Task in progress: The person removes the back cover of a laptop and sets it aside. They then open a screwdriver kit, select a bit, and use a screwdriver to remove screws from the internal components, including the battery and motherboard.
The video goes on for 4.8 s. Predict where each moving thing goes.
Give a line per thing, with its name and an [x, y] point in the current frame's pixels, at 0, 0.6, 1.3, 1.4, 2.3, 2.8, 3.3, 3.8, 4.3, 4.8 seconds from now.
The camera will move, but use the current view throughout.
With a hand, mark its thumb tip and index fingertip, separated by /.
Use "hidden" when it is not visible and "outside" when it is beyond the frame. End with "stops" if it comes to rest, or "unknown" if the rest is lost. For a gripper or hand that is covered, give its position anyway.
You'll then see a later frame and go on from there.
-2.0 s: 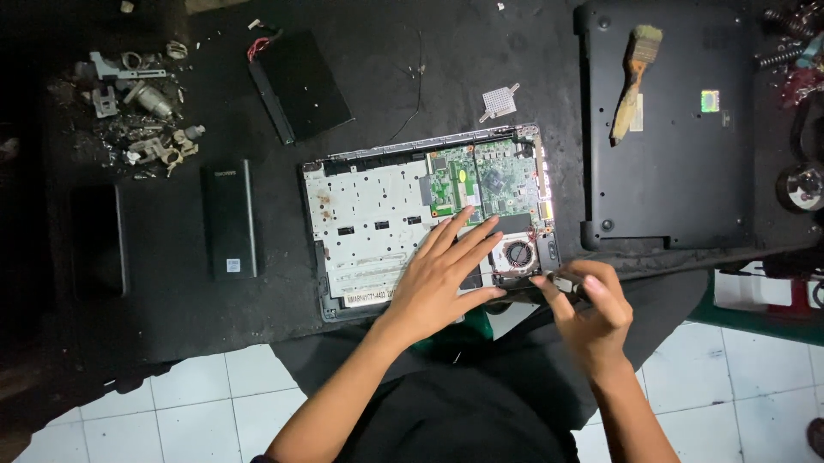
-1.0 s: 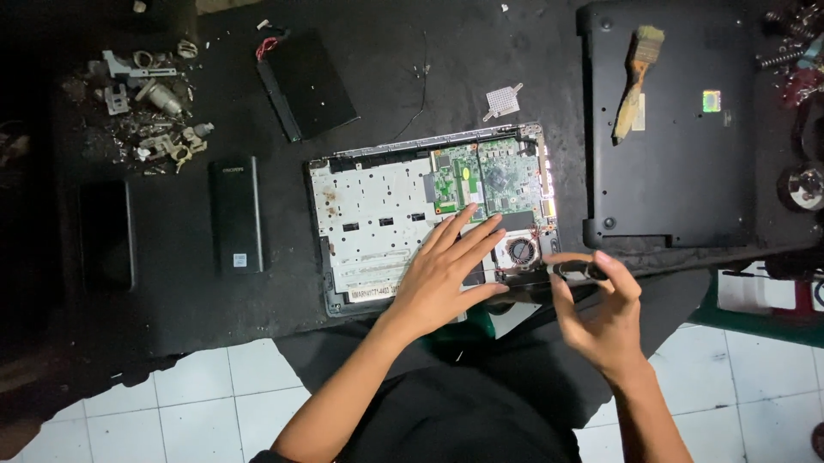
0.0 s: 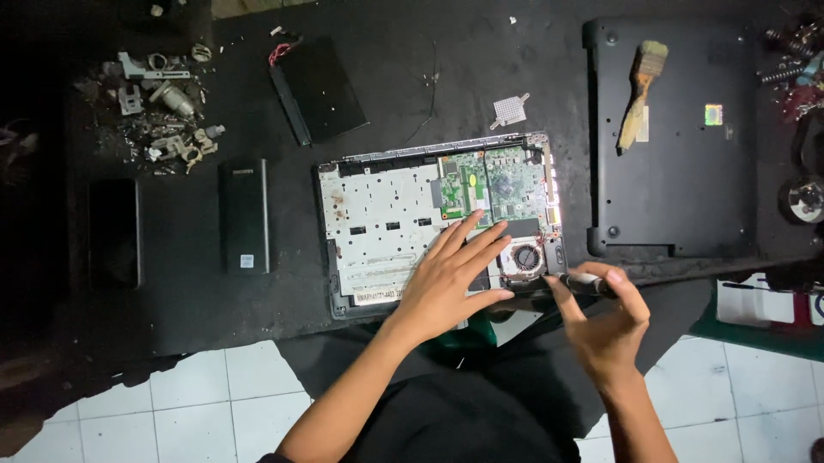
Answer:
black and silver screwdriver: [583, 282] [586, 279] [599, 250] [590, 245] [612, 273] [573, 280] [568, 273] [556, 272] [543, 272] [522, 286]
tiny silver screw: hidden hidden [513, 266] [501, 261] [321, 103] [333, 108] stops
left hand: [511, 297]/[510, 242] [510, 296]/[512, 242] [505, 271]/[510, 262] [489, 264]/[496, 257] [315, 102]/[317, 97] [508, 302]/[516, 254] [506, 299]/[511, 251] stops
right hand: [552, 282]/[614, 271] [554, 279]/[617, 260] [569, 255]/[659, 222] [560, 252]/[650, 220] [593, 273]/[668, 253] [547, 285]/[616, 265] [539, 278]/[612, 254] [528, 274]/[591, 244] [521, 275]/[576, 245] [514, 290]/[536, 272]

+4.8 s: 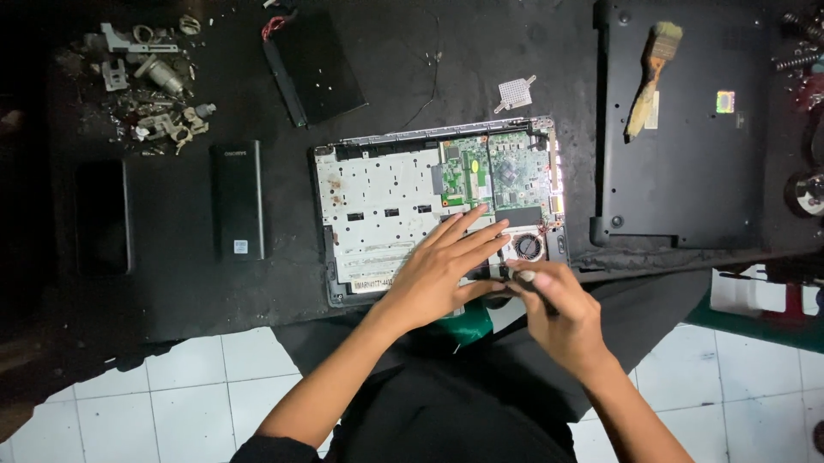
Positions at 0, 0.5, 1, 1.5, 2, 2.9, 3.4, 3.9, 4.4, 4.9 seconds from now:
black and silver screwdriver: [523, 278] [522, 275] [525, 277] [530, 273] [531, 273] [590, 262] [596, 243] [643, 299] [667, 294] [593, 247]
tiny silver screw: hidden hidden hidden hidden hidden hidden [484, 252] [313, 96] [337, 76] [337, 76]
left hand: [503, 291]/[510, 240] [504, 291]/[512, 240] [504, 292]/[512, 240] [505, 292]/[512, 241] [505, 293]/[513, 242] [504, 292]/[508, 247] [477, 257]/[484, 253] [310, 102]/[310, 98] [316, 93]/[317, 89] [560, 261]/[561, 219]
right hand: [514, 281]/[537, 264] [511, 280]/[541, 263] [511, 280]/[540, 265] [514, 279]/[556, 254] [514, 281]/[555, 258] [556, 268]/[646, 237] [565, 252]/[645, 230] [625, 299]/[691, 282] [665, 279]/[706, 256] [574, 246]/[573, 228]

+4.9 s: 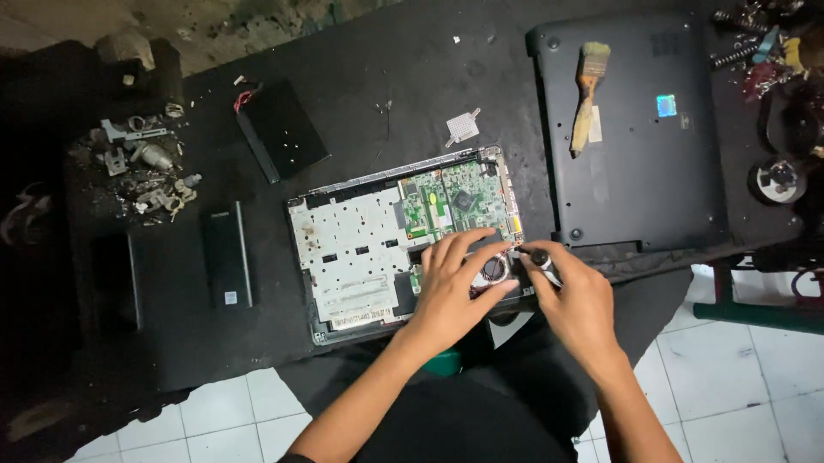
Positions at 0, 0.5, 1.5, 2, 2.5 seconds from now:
black and silver screwdriver: [545, 264] [534, 258] stops
left hand: [509, 282]/[506, 243] [508, 282]/[495, 250] [496, 248]/[500, 233] [498, 253]/[502, 240] [495, 256]/[500, 241]
right hand: [526, 265]/[525, 247] [517, 259]/[517, 241] [512, 254]/[510, 235] stops

